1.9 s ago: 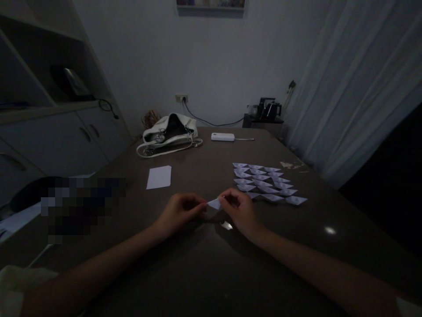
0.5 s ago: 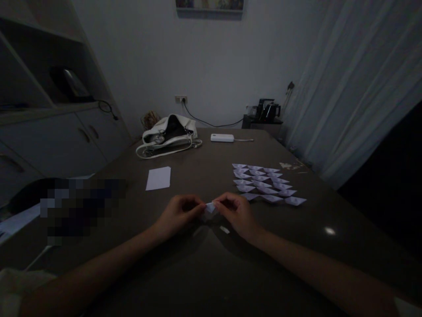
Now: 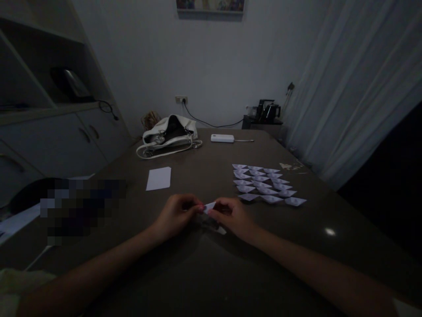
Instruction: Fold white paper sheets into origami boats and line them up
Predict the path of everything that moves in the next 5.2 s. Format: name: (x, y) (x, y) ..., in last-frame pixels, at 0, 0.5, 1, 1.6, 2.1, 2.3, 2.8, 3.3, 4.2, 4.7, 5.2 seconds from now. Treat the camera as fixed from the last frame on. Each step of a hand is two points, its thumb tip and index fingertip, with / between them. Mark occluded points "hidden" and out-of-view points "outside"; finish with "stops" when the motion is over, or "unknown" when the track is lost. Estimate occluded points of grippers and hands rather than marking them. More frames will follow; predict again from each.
left hand: (205, 207)/(204, 212) (207, 204)/(204, 213) (208, 205)/(204, 213) (209, 209)/(205, 213) (207, 204)/(208, 206) (208, 207)/(211, 203) (209, 214)/(212, 205) (209, 213)/(205, 207) (207, 213)/(209, 211) (208, 213)/(211, 210) (208, 215)/(214, 206)
right hand: (208, 212)/(209, 214) (210, 211)/(214, 218) (209, 211)/(214, 218) (207, 216)/(211, 223) (209, 211)/(214, 218) (209, 209)/(212, 213) (209, 207)/(210, 208) (209, 211)/(208, 210) (208, 216)/(205, 205) stops

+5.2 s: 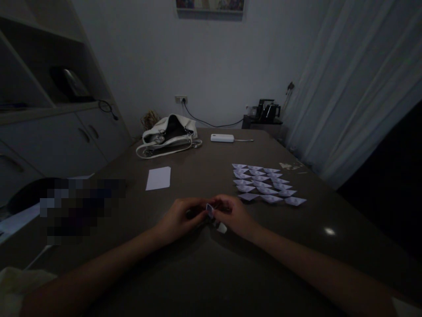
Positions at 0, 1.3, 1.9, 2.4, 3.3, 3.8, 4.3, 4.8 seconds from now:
left hand: (208, 214)/(214, 206) (210, 214)/(213, 214) (209, 212)/(209, 202) (208, 206)/(207, 206) (211, 210)/(210, 216) (213, 212)/(209, 227) (211, 210)/(208, 219) (210, 212)/(208, 215)
right hand: (208, 211)/(206, 207) (213, 214)/(209, 203) (208, 210)/(208, 214) (209, 212)/(213, 220) (208, 214)/(211, 226) (210, 208)/(210, 221) (210, 216)/(213, 226) (209, 210)/(209, 208)

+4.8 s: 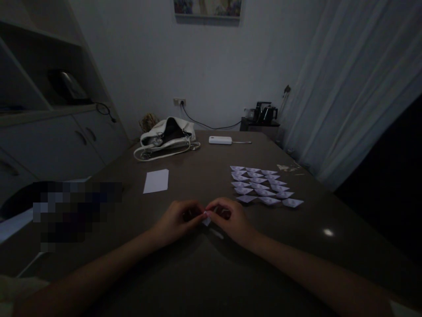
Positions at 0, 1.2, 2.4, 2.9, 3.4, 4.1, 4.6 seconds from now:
folded white paper boat: (206, 218) (206, 216) (205, 203) (202, 207) (205, 208) (206, 212) (206, 212)
left hand: (207, 216)/(205, 218) (205, 212)/(204, 215) (198, 196)/(194, 199) (200, 198)/(195, 199) (203, 206)/(203, 208) (204, 216)/(203, 217) (204, 210)/(201, 213)
right hand: (206, 213)/(206, 212) (210, 210)/(210, 211) (215, 202)/(216, 206) (210, 210)/(207, 204) (207, 211)/(209, 212) (206, 215)/(211, 218) (207, 212)/(213, 214)

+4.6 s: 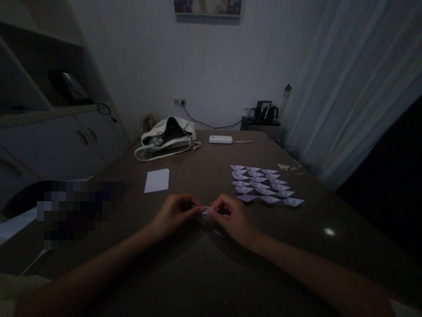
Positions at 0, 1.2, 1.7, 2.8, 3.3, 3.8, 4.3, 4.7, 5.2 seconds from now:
left hand: (205, 209)/(202, 212) (207, 210)/(200, 219) (208, 211)/(202, 219) (206, 210)/(198, 222) (208, 212)/(204, 218) (206, 206)/(203, 214) (206, 214)/(207, 210) (205, 215)/(205, 213) (207, 216)/(205, 218)
right hand: (208, 211)/(214, 213) (210, 210)/(216, 212) (205, 215)/(210, 222) (208, 208)/(212, 220) (210, 206)/(212, 222) (207, 212)/(210, 220) (206, 212)/(207, 212) (206, 211)/(208, 212) (206, 214)/(209, 215)

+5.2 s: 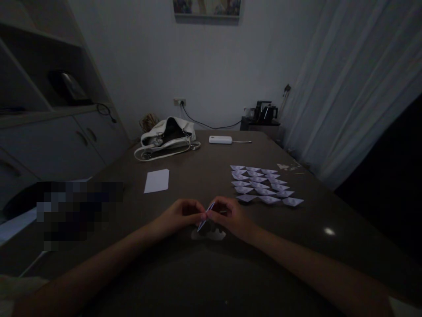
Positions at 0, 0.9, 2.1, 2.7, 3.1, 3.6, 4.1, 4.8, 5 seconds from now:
folded white paper boat: (206, 217) (205, 214) (211, 205) (210, 208) stops
left hand: (207, 216)/(205, 218) (205, 210)/(204, 216) (202, 204)/(207, 205) (203, 208)/(208, 208) (204, 208)/(209, 210) (204, 211)/(210, 211) stops
right hand: (206, 214)/(209, 215) (207, 214)/(212, 207) (215, 208)/(210, 203) (215, 210)/(208, 206) (214, 212)/(208, 206) (213, 211)/(209, 210) (211, 210)/(210, 207) (211, 211)/(211, 213) (211, 210)/(211, 213)

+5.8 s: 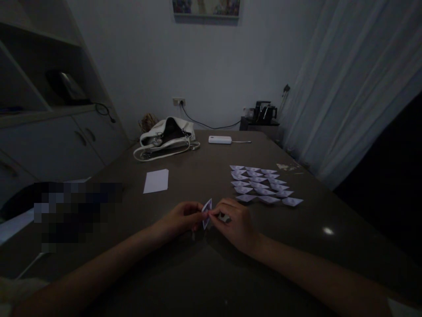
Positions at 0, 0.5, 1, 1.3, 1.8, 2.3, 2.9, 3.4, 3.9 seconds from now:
right hand: (211, 213)/(211, 218) (212, 207)/(211, 203) (211, 211)/(211, 206) (207, 217)/(206, 210) (210, 215)/(207, 214) (210, 214)/(209, 215) (210, 214)/(210, 217) (213, 206)/(211, 207) (213, 205)/(213, 210)

